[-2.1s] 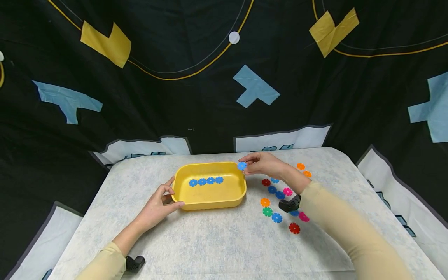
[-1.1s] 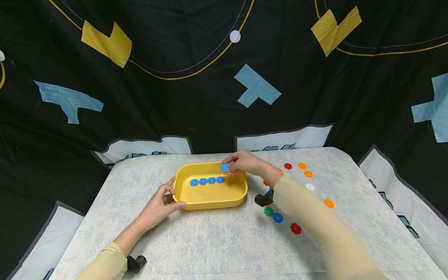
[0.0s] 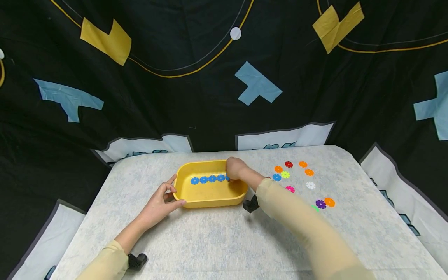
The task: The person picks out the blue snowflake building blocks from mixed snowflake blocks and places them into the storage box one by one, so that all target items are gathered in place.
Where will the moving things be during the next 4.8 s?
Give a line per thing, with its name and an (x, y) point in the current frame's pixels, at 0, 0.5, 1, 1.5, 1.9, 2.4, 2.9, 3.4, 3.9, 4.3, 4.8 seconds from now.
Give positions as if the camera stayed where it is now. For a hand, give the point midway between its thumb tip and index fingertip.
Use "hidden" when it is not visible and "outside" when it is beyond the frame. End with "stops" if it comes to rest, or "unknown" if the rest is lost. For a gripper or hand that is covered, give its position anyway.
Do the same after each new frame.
right hand: (224, 175) (223, 172) (224, 171) (223, 180) (228, 169) (267, 165) (280, 178) (280, 181) (278, 180) (273, 177) (270, 176)

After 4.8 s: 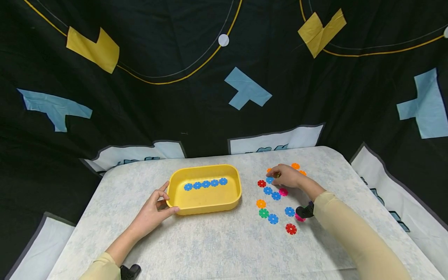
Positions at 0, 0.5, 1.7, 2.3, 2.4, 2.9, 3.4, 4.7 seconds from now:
blue snowflake block: (270, 180) (271, 181) (270, 182) (271, 182) (271, 182) (273, 177) (269, 168) (223, 168)
right hand: (264, 178) (265, 181) (264, 182) (265, 181) (266, 180) (267, 175) (263, 167) (218, 166)

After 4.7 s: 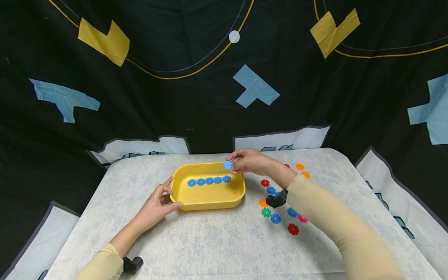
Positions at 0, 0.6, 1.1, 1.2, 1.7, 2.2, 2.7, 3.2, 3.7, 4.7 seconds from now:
blue snowflake block: (228, 166) (210, 169) (194, 177) (192, 179) (192, 187) (191, 190) stops
right hand: (223, 164) (206, 167) (190, 175) (189, 177) (189, 185) (187, 189) (186, 189) (187, 187) (194, 179) (246, 173)

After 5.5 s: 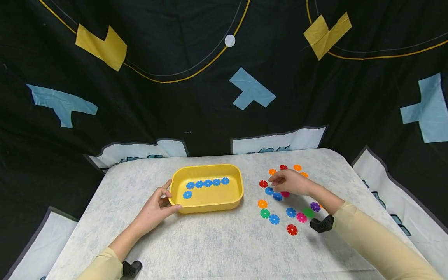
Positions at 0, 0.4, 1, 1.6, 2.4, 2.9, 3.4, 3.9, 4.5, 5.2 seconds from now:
blue snowflake block: (270, 191) (270, 191) (269, 190) (269, 190) (267, 190) (266, 190) (266, 189) (267, 188) (267, 180) (264, 171)
right hand: (265, 184) (266, 187) (264, 189) (263, 190) (261, 189) (260, 188) (260, 187) (261, 186) (261, 177) (258, 168)

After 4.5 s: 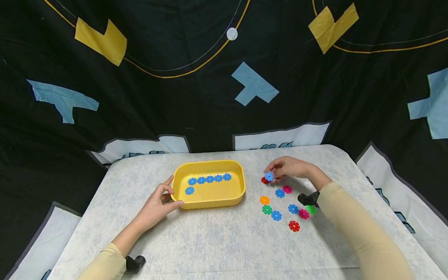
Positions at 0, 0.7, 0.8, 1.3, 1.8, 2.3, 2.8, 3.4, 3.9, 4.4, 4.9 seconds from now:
blue snowflake block: (270, 177) (266, 168) (265, 167) (253, 164) (240, 166) (223, 168) (209, 169) (199, 175) (198, 185) (199, 188) (199, 189)
right hand: (263, 174) (260, 165) (259, 164) (248, 162) (235, 164) (218, 166) (205, 167) (195, 172) (193, 182) (195, 186) (195, 186)

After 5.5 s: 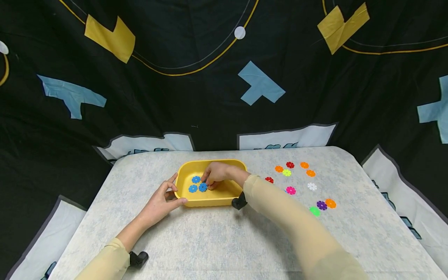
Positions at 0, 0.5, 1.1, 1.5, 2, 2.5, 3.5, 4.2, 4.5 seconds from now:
right hand: (200, 182) (205, 176) (227, 169) (245, 167) (266, 173) (277, 179) (277, 189) stops

